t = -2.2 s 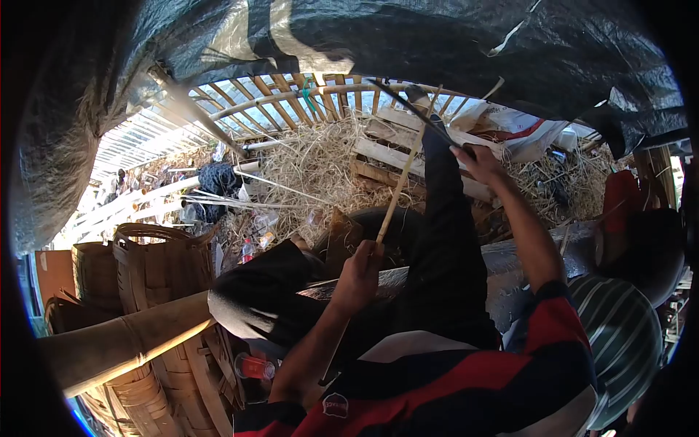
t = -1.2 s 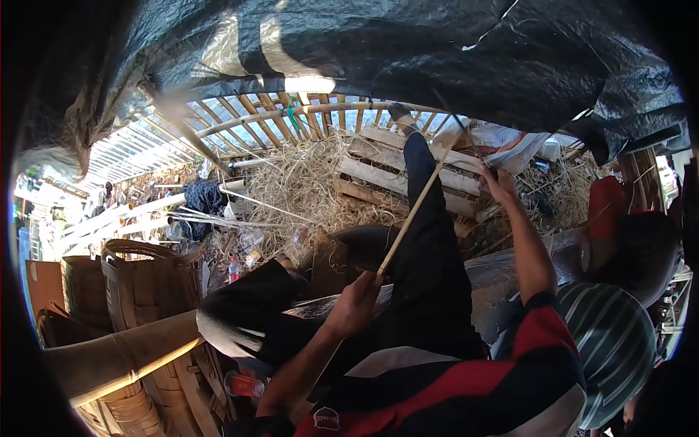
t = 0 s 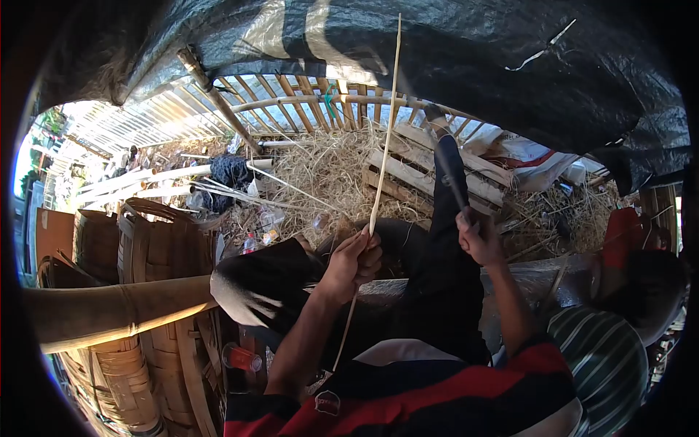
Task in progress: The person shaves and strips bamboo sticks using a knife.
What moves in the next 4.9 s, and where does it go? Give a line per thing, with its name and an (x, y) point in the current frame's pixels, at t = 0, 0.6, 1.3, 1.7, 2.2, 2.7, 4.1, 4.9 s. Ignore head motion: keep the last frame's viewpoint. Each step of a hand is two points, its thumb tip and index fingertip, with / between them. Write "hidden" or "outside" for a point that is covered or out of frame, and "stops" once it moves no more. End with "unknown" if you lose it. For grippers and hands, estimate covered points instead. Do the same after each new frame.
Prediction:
thin bamboo stick: (375, 212) (381, 217) (377, 212) (388, 222) (383, 225) (379, 223) (360, 210) (342, 202)
machete with black handle: (450, 175) (339, 234) (351, 222) (397, 156) (403, 131) (423, 101) (349, 178) (344, 87)
left hand: (367, 230)/(371, 247) (369, 240)/(371, 260) (363, 235)/(367, 258) (376, 241)/(380, 261) (370, 247)/(375, 269) (367, 251)/(370, 271) (347, 236)/(354, 251) (337, 232)/(347, 249)
right hand: (467, 215)/(463, 228) (398, 248)/(414, 223) (410, 232)/(421, 204) (449, 193)/(461, 183) (446, 173)/(458, 166) (457, 140)/(469, 142) (415, 188)/(426, 162) (393, 106)/(409, 108)

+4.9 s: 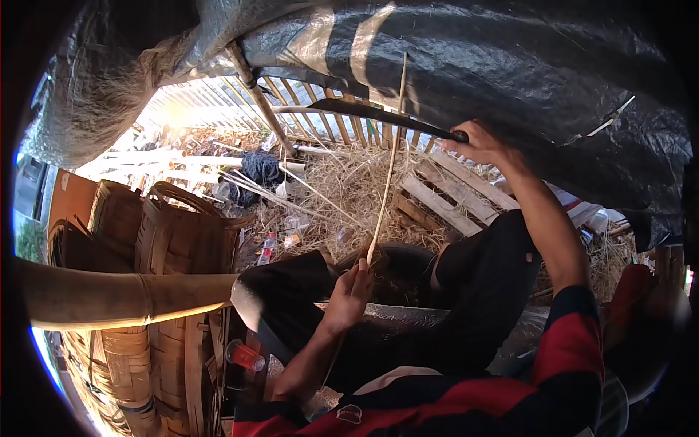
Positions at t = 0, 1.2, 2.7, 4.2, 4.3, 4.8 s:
thin bamboo stick: (376, 236) (380, 242) (328, 253) (336, 193) (346, 192) (362, 195)
machete with black handle: (393, 118) (423, 105) (430, 118) (313, 150) (299, 194) (323, 236)
left hand: (366, 265)/(373, 281) (372, 268)/(370, 285) (323, 280)/(325, 283) (334, 211)/(346, 221) (343, 214)/(355, 227) (363, 223)/(369, 239)
right hand: (439, 147)/(453, 150) (446, 138)/(464, 143) (466, 184)/(477, 179) (378, 183)/(383, 164) (374, 200)/(373, 179) (389, 215)/(388, 193)

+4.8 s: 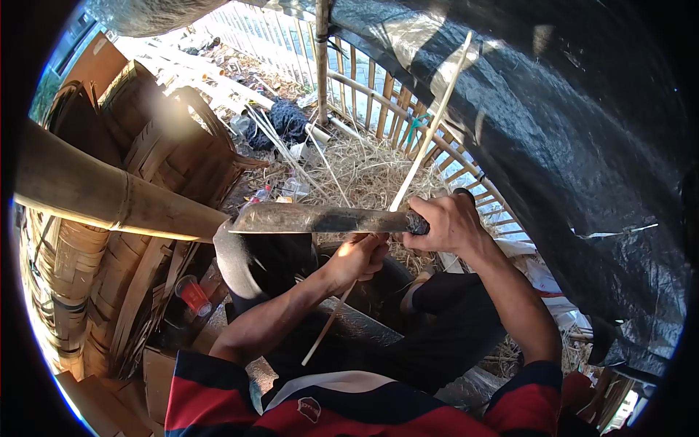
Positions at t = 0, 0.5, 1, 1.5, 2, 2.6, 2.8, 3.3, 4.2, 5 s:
thin bamboo stick: (396, 201) (402, 202) (390, 214) (399, 204) (389, 206) (378, 206) (379, 210) (383, 204) (383, 206) (377, 222)
machete with black handle: (339, 221) (359, 206) (426, 136) (356, 217) (383, 174) (388, 182) (422, 144) (355, 202) (341, 213) (416, 153)
left hand: (384, 228)/(383, 245) (390, 222)/(390, 238) (381, 232)/(377, 250) (386, 225)/(381, 245) (379, 218)/(375, 243) (372, 218)/(368, 240) (374, 225)/(373, 246) (375, 221)/(371, 232) (373, 223)/(372, 242) (370, 232)/(367, 250)
right hand: (412, 232)/(420, 211) (435, 217)/(448, 201) (473, 191)/(481, 189) (426, 230)/(433, 215) (440, 208)/(451, 204) (449, 203)/(455, 190) (465, 189)/(473, 189) (420, 215)/(428, 202) (408, 227)/(415, 214) (455, 197)/(465, 198)

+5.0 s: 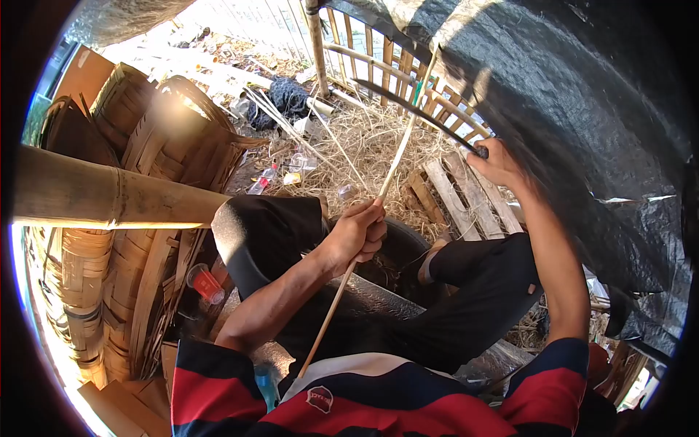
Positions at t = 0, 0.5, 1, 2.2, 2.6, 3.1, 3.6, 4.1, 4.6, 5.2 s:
thin bamboo stick: (386, 187) (392, 197) (400, 220) (405, 191) (400, 188) (399, 187) (396, 185) (396, 182) (383, 175) (355, 125)
machete with black handle: (423, 114) (388, 171) (443, 131) (434, 132) (415, 145) (427, 128) (408, 141) (403, 152) (443, 108) (461, 113)
left hand: (379, 199)/(377, 219) (394, 211)/(392, 220) (413, 231)/(404, 243) (402, 201)/(402, 220) (398, 196)/(396, 214) (417, 208)/(398, 210) (419, 205)/(398, 205) (425, 196)/(403, 193) (389, 158)/(394, 173) (370, 141)/(374, 143)
right hand: (468, 158)/(479, 159) (457, 180)/(461, 170) (470, 154)/(474, 149) (457, 142)/(461, 171) (446, 154)/(455, 184) (456, 143)/(461, 176) (446, 152)/(458, 182) (440, 164)/(455, 193) (469, 141)/(472, 159) (479, 148)/(484, 161)

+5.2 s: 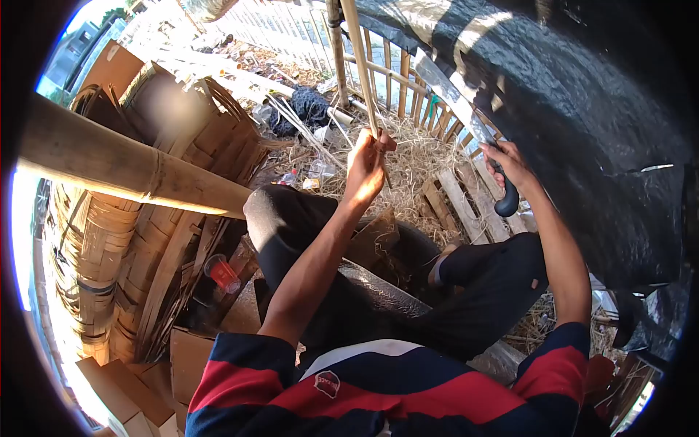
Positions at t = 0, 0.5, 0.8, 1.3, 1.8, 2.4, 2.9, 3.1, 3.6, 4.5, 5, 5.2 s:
thin bamboo stick: (372, 122) (368, 123) (364, 123) (365, 125) (373, 122) (336, 109) (333, 105) (342, 121) (328, 134) (325, 138) (323, 142) (325, 145)
machete with black handle: (467, 115) (460, 117) (458, 117) (458, 118) (458, 124) (396, 165) (391, 168) (353, 166) (340, 179) (335, 159) (336, 171) (356, 206)
left hand: (385, 136)/(389, 139) (387, 137)/(381, 127) (385, 134)/(374, 121) (381, 132)/(375, 123) (379, 134)/(381, 132) (324, 76)/(346, 74) (319, 65)/(337, 64) (301, 84)/(337, 81) (281, 94)/(310, 102) (283, 102)/(307, 103) stops
right hand: (484, 146)/(490, 159) (480, 149)/(488, 162) (477, 146)/(484, 160) (476, 146)/(485, 159) (473, 150)/(484, 162) (416, 217)/(428, 211) (401, 225)/(407, 218) (356, 228)/(364, 227) (346, 227)/(351, 237) (334, 218)/(342, 223) (340, 227)/(346, 231) (359, 247)/(364, 251)

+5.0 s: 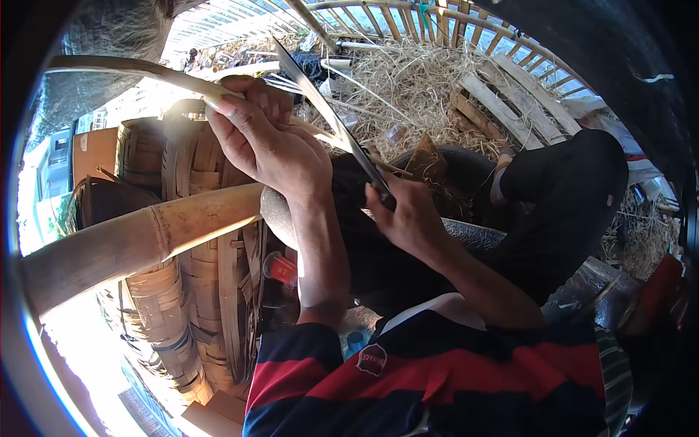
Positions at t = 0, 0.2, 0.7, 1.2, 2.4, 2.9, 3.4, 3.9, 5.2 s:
thin bamboo stick: (291, 120) (296, 122) (285, 125) (283, 127) (343, 111) (349, 110) (330, 130) (334, 127) (336, 130)
machete with black handle: (341, 132) (384, 155) (365, 144) (386, 160) (416, 147) (417, 142) (393, 139) (400, 140) (375, 134)
left hand: (211, 103)/(249, 96) (216, 101)/(250, 90) (202, 102)/(236, 99) (198, 107)/(232, 103) (244, 78)/(301, 84) (255, 106)/(304, 93) (235, 140)/(282, 126) (234, 127)/(285, 120) (250, 139)/(286, 129)
right hand: (371, 193)/(380, 194) (404, 199)/(412, 200) (387, 190)/(395, 194) (406, 193)/(411, 196) (427, 177)/(436, 176) (430, 172)/(439, 168) (413, 170)/(422, 169) (417, 166)/(422, 166) (406, 167)/(408, 166)

